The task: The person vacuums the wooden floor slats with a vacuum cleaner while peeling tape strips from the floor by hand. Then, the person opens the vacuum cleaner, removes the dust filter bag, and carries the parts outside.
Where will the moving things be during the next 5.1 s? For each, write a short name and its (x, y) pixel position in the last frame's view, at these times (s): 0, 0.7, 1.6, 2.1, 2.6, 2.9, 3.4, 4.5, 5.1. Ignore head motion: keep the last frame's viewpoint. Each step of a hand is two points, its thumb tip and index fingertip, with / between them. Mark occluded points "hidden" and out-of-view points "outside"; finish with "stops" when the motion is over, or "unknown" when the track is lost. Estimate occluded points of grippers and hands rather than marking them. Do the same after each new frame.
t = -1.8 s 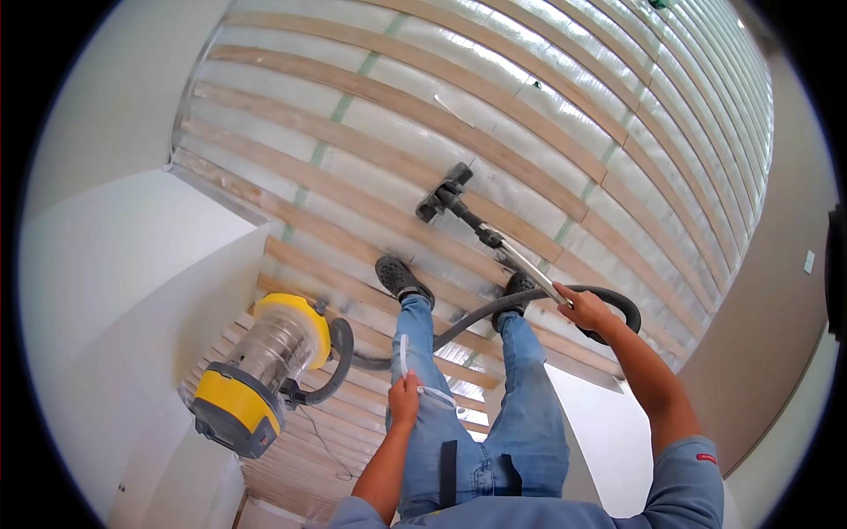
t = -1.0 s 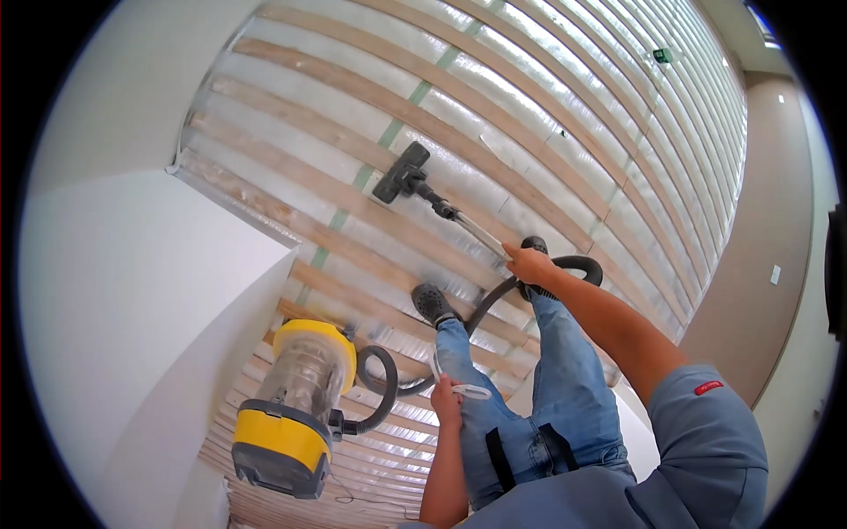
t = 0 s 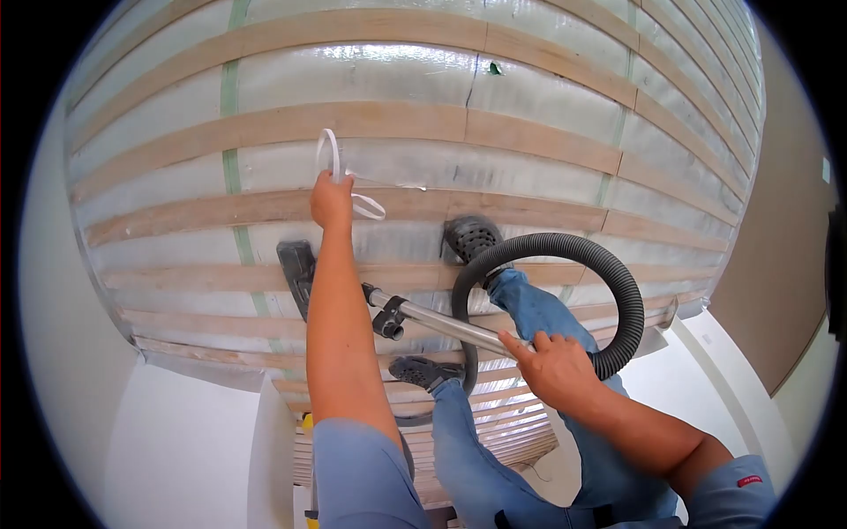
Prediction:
vacuum wand with floor nozzle and hose: (404, 309) (405, 306) (412, 307) (409, 314) (388, 309) (387, 315) (418, 334) (408, 434) outside
white tape strips: (340, 183) (348, 181) (358, 164) (418, 171) (473, 198) (502, 217) (399, 290) outside outside
left hand: (347, 183)/(334, 174) (356, 177)/(344, 182) (360, 165)/(357, 167) (409, 183)/(409, 184) (476, 209)/(476, 209) (504, 233)/(504, 232) (402, 270)/(395, 277) outside outside
right hand: (532, 363)/(509, 335) (531, 364)/(508, 329) (532, 368)/(510, 335) (526, 368)/(506, 338) (527, 372)/(507, 343) (523, 374)/(506, 344) (515, 380)/(506, 351) (505, 457)/(503, 430) outside

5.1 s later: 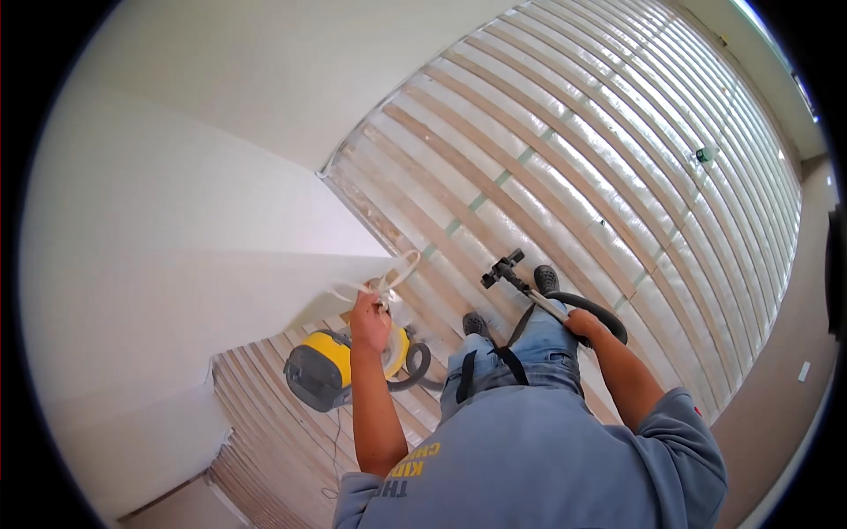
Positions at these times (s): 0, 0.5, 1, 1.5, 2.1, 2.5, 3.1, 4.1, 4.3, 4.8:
vacuum wand with floor nozzle and hose: (527, 290) (540, 251) (565, 260) (543, 279) (551, 288) (550, 268) (434, 221) (351, 164) (341, 152) (339, 172)
white tape strips: (384, 284) (398, 312) (416, 338) (437, 350) (475, 363) (477, 379) (423, 306) (403, 255) (409, 246) (422, 236)
left hand: (371, 292)/(377, 282) (398, 311)/(402, 297) (430, 339)/(408, 323) (446, 356)/(442, 348) (454, 373)/(468, 363) (483, 379)/(479, 372) (431, 305)/(435, 314) (403, 249)/(407, 259) (409, 241)/(413, 249) (420, 235)/(425, 240)
right hand: (567, 322)/(570, 320) (587, 276)/(589, 278) (605, 275)/(611, 273) (596, 308)/(600, 302) (592, 317)/(594, 317) (580, 276)/(582, 278) (462, 254)/(466, 243) (359, 178)/(365, 174) (355, 169)/(354, 167) (353, 183)/(357, 176)

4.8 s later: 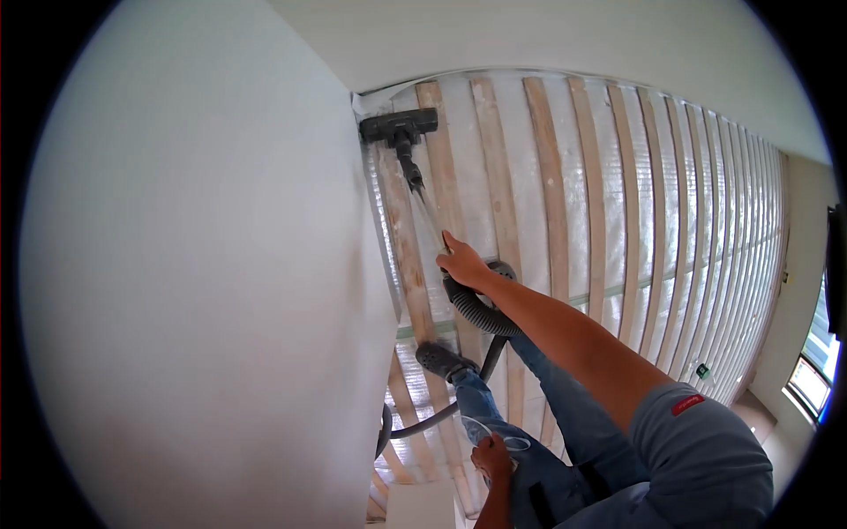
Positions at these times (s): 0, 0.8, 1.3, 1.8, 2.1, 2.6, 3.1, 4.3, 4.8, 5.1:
vacuum wand with floor nozzle and hose: (420, 193) (405, 163) (424, 278) (417, 218) (433, 173) (493, 262) (524, 274) (513, 150) (527, 176) (539, 266)
white tape strips: (494, 435) (486, 438) (482, 443) (481, 447) (478, 448) (467, 440) (470, 437) (486, 432) (486, 433) (477, 443)
left hand: (494, 436)/(494, 444) (482, 435)/(481, 441) (475, 438)/(476, 445) (468, 442)/(470, 450) (466, 443)/(468, 450) (468, 439)/(470, 447) (470, 436)/(471, 444) (483, 432)/(486, 438) (487, 434)/(489, 441) (472, 441)/(470, 445)
right hand: (439, 257)/(447, 228) (408, 223)/(423, 198) (436, 357)/(448, 323) (427, 292)/(442, 262) (455, 236)/(463, 225) (526, 327)/(535, 306) (552, 338)/(559, 314) (541, 203)/(542, 198) (562, 233)/(568, 227) (568, 328)/(574, 317)

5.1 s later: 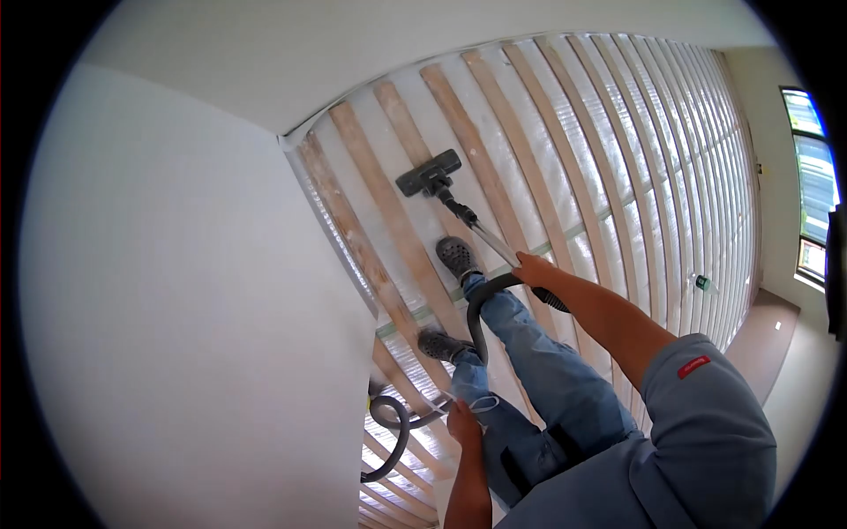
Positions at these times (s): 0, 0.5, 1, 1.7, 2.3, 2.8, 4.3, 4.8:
vacuum wand with floor nozzle and hose: (475, 226) (455, 265) (465, 275) (511, 298) (516, 279) stops
white tape strips: (466, 403) (439, 463) (489, 508) (605, 500) outside outside outside outside
left hand: (459, 402)/(462, 407) (438, 456)/(442, 452) (484, 471)/(490, 467) (610, 505)/(606, 491) outside outside outside outside
right hand: (512, 270)/(518, 259) (523, 373)/(521, 364) (575, 390)/(572, 375) (654, 421)/(648, 409) outside outside outside outside

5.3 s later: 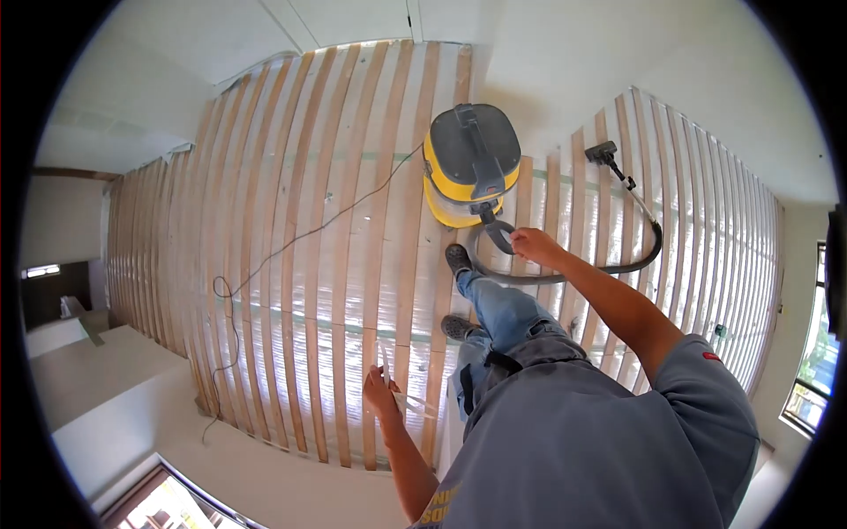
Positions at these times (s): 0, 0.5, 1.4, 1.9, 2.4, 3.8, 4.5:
yellow and steel vacuum canister: (471, 163) (471, 161) (399, 272) (370, 312) stops
white tape strips: (397, 390) (399, 387) (399, 457) (371, 449) (354, 331) (320, 324) (334, 313)
left hand: (372, 367)/(385, 366) (384, 372)/(396, 373) (377, 446)/(387, 441) (363, 446)/(373, 444) (352, 329)/(339, 321) (312, 320)/(317, 324) (326, 307)/(328, 314)
right hand: (514, 243)/(511, 237) (472, 141)/(485, 130) (389, 293)/(379, 280) (357, 330)/(353, 325) (366, 294)/(381, 277) (358, 271)/(370, 274) (361, 263)/(369, 269)

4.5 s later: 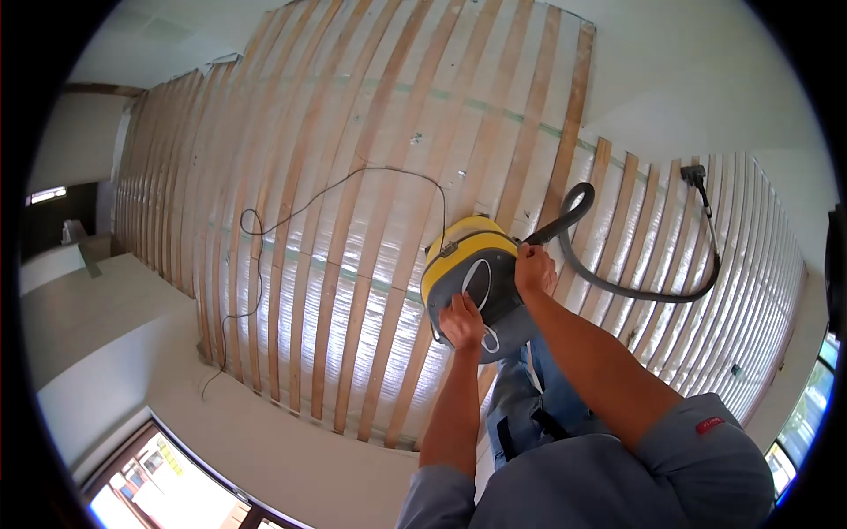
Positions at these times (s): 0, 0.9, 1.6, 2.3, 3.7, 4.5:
yellow and steel vacuum canister: (476, 288) (532, 278) (490, 292) (494, 292) (499, 286) (526, 278)
white tape strips: (476, 304) (494, 299) (492, 300) (490, 296) (489, 286) (493, 285)
left hand: (465, 294)/(465, 304) (489, 281)/(481, 292) (490, 284)/(480, 287) (488, 281)/(477, 283) (488, 271)/(477, 275) (487, 267)/(479, 277)
right hand: (527, 246)/(530, 253) (543, 250)/(546, 247) (506, 328)/(503, 328) (512, 321)/(503, 322) (515, 324)/(516, 328) (556, 287)/(563, 279)

